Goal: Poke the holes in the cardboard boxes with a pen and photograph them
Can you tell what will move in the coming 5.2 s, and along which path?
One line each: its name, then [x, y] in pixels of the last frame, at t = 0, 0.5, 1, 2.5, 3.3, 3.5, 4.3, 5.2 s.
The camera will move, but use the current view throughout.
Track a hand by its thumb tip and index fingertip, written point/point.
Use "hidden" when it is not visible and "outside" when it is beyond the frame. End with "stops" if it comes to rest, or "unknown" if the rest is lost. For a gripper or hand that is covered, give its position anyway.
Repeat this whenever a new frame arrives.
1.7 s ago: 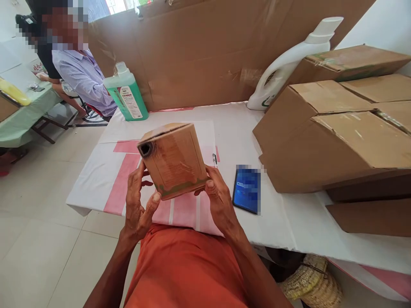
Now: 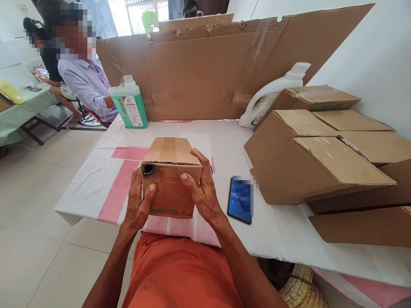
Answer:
green-printed cardboard box: [171, 177] [186, 213] [173, 206] [209, 209] [205, 209] [207, 209] [199, 208] [200, 212]
clear and black pen: [213, 170] [213, 170] [213, 170] [293, 221] [275, 222] [285, 225] [262, 147] [226, 176]
left hand: [155, 183]/[153, 167] [163, 187]/[161, 159] [154, 187]/[161, 164] [202, 200]/[186, 160] [202, 202]/[181, 163] [203, 203]/[183, 162] [190, 205]/[172, 163] [190, 205]/[174, 163]
right hand: [182, 171]/[190, 149] [204, 192]/[210, 175] [153, 182]/[174, 175] [233, 200]/[230, 195] [207, 203]/[205, 203] [214, 202]/[212, 202] [234, 148]/[234, 156] [228, 210]/[248, 208]

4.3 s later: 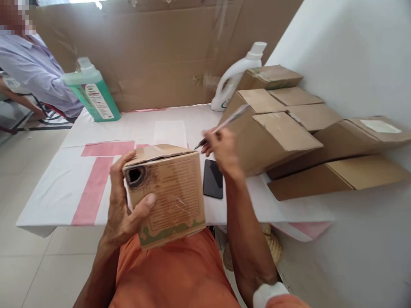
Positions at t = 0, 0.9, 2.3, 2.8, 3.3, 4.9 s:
green-printed cardboard box: [166, 195] [174, 203] hidden hidden [141, 209] [139, 163]
clear and black pen: [222, 127] [194, 159] stops
black smartphone: [213, 179] [214, 177] [149, 213] [147, 228] [222, 189] [221, 180]
right hand: [201, 131]/[203, 140] [204, 190]/[221, 185] [140, 272]/[134, 250] [139, 304]/[127, 276] [227, 222]/[194, 219] [161, 189]/[163, 183]

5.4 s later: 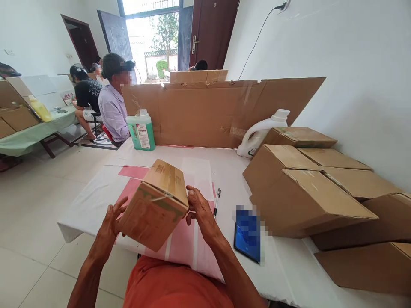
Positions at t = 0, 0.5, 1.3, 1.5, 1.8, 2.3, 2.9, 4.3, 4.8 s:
green-printed cardboard box: [155, 204] [155, 169] [130, 155] [128, 150] [131, 146] [136, 141] [132, 138] stops
plain taped cardboard box: [310, 204] [310, 204] [310, 204] [310, 204] [310, 204] [310, 204] [328, 197] [185, 193] [180, 189]
left hand: [112, 202]/[128, 197] [140, 195]/[141, 187] [146, 169]/[125, 169] [143, 164]/[125, 163] [143, 156]/[124, 153] [148, 151]/[135, 148] [308, 191]/[283, 174] [178, 207]/[170, 178] [159, 179]/[166, 182]
right hand: [188, 189]/[181, 186] [170, 173]/[164, 164] [146, 152]/[147, 151] [142, 153]/[144, 153] [150, 160]/[152, 162] [216, 183]/[213, 183] [353, 220]/[354, 220] [224, 185]/[207, 182] [217, 186]/[191, 179]

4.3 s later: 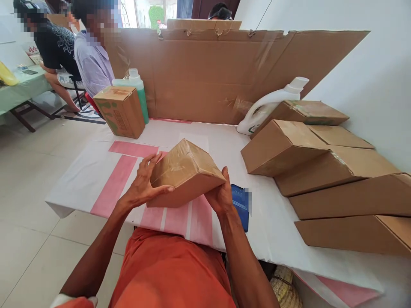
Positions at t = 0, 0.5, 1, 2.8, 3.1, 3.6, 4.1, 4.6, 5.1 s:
plain taped cardboard box: [184, 174] [174, 170] [158, 175] [175, 191] [173, 203] [173, 220] [171, 228] [169, 226] [169, 225]
clear and black pen: [214, 173] [214, 173] [214, 173] [214, 173] [214, 173] [214, 173] [214, 173] [213, 177] [223, 165]
left hand: [174, 187]/[165, 156] [153, 158]/[161, 160] [141, 170]/[150, 170] [175, 174]/[165, 155] [173, 175]/[159, 163] [185, 181]/[175, 175] [182, 190]/[176, 189] [178, 186]/[171, 184] [183, 200]/[171, 182]
right hand: [225, 163]/[206, 160] [219, 165]/[190, 158] [199, 178]/[185, 165] [211, 165]/[197, 156] [200, 172]/[191, 168] [197, 183]/[189, 184] [190, 193]/[187, 194] [206, 187]/[208, 197] [210, 177]/[214, 186]

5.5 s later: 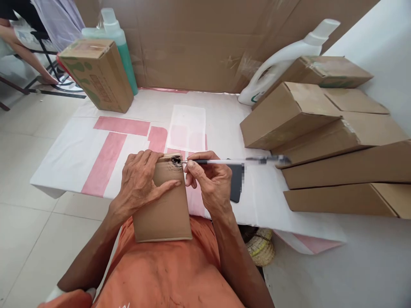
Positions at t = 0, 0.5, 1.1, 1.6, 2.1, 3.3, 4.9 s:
clear and black pen: [232, 161] [216, 172] [215, 172] [215, 146] [196, 155] [196, 159] [196, 159]
black smartphone: [236, 181] [236, 181] [236, 181] [236, 181] [236, 181] [240, 172] [217, 173]
left hand: [176, 178]/[163, 162] [178, 178]/[164, 163] [177, 177]/[164, 163] [174, 176]/[161, 160] [168, 172]/[157, 154] [153, 173]/[152, 158] [147, 166]/[143, 160]
right hand: [186, 161]/[187, 162] [185, 159]/[188, 164] [180, 165]/[184, 174] [203, 152]/[207, 162] [195, 162]/[199, 167] [230, 186]/[228, 180] [219, 178]/[207, 177]

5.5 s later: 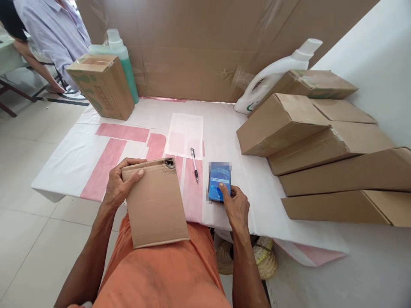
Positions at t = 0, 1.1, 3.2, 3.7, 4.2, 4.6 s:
plain taped cardboard box: [155, 204] [132, 163] [136, 117] stops
plain brown cardboard box: [279, 124] [279, 124] [279, 124] [280, 125] [221, 106] [164, 136]
left hand: [145, 170]/[143, 165] [105, 174]/[117, 176] [217, 126]/[205, 104] [283, 85]/[283, 101] [198, 105]/[198, 108] [135, 131]/[143, 128]
right hand: [221, 182]/[222, 190] [147, 172]/[147, 151] [361, 206]/[368, 195] [271, 140]/[285, 145] [228, 130]/[234, 116] [177, 135]/[177, 136]

